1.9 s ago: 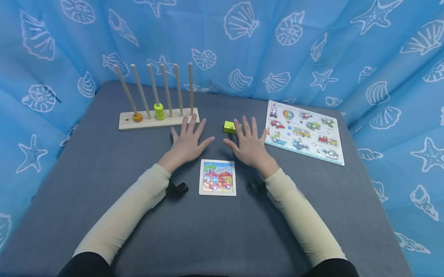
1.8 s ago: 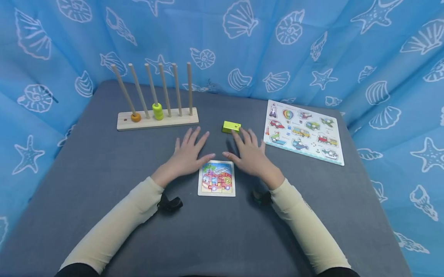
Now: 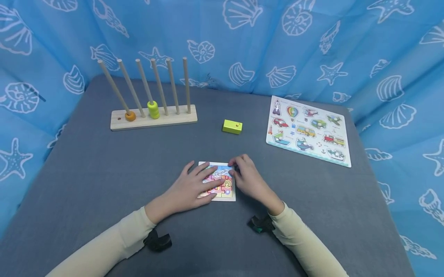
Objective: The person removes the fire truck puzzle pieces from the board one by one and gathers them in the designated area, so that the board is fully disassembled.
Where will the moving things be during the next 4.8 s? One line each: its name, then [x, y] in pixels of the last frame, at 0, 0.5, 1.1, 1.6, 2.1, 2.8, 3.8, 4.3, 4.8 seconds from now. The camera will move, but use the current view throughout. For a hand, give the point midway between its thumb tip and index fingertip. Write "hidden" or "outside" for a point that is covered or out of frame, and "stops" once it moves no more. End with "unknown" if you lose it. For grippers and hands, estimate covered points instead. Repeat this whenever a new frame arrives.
blue sky corner puzzle piece: [227, 170] [227, 170] [226, 169] [226, 169] [225, 169] [259, 162] [271, 168] stops
right hand: [234, 169] [235, 168] [230, 165] [229, 166] [227, 166] [265, 157] [277, 164] [276, 165] [237, 180]

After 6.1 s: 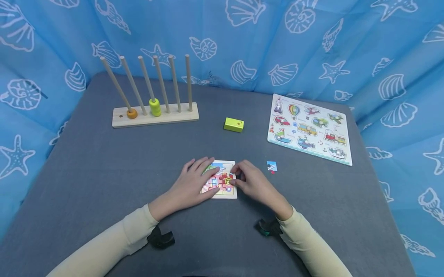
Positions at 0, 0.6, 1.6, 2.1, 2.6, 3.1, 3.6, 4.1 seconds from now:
red puzzle piece with yellow hose: [227, 179] [227, 179] [227, 180] [227, 180] [227, 180] [227, 179] [232, 176] [263, 179]
left hand: [224, 178] [227, 194] stops
right hand: [236, 177] [236, 177] [236, 175] [235, 175] [236, 175] [235, 175] [240, 172] [272, 176]

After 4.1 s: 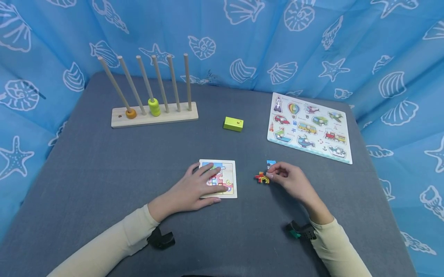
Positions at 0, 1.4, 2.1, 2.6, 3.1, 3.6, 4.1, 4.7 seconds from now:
red puzzle piece with yellow hose: [263, 178] [272, 179] stops
right hand: [272, 175] [282, 179] [283, 179] [270, 182] [235, 189] stops

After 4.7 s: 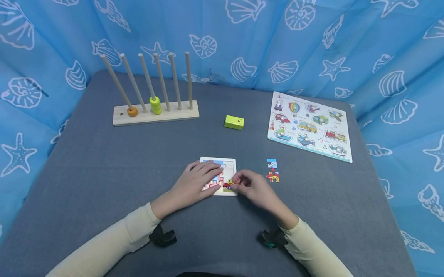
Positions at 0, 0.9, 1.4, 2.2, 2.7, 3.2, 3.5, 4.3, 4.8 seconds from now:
red and yellow wheel puzzle piece: [230, 186] [259, 187] [277, 193] stops
right hand: [237, 185] [266, 185] [284, 191] [284, 195] [284, 195] [283, 195] [284, 190] [231, 170] [226, 168]

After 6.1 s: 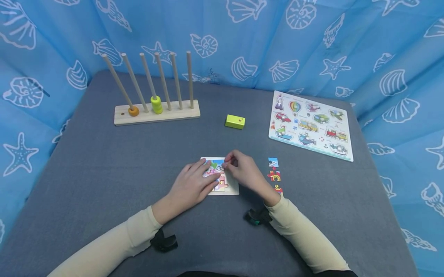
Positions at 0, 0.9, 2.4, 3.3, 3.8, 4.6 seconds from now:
blue puzzle piece with green tab: [219, 164] [248, 157] [257, 160] stops
right hand: [229, 164] [256, 156] [264, 161] [266, 162] [266, 152] [227, 177]

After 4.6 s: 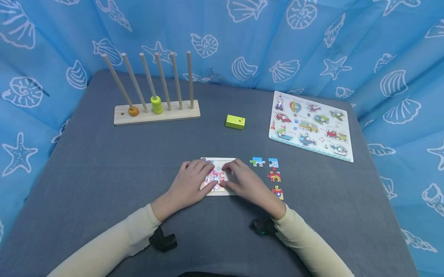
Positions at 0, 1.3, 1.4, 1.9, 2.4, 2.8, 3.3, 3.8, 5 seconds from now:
red and blue center puzzle piece: [219, 176] [218, 177] [218, 177] [219, 176] [218, 176] [218, 176] [219, 177] [239, 165] [260, 176]
right hand: [227, 177] [226, 174] [226, 173] [226, 171] [224, 169] [225, 170] [227, 170] [247, 161] [268, 172]

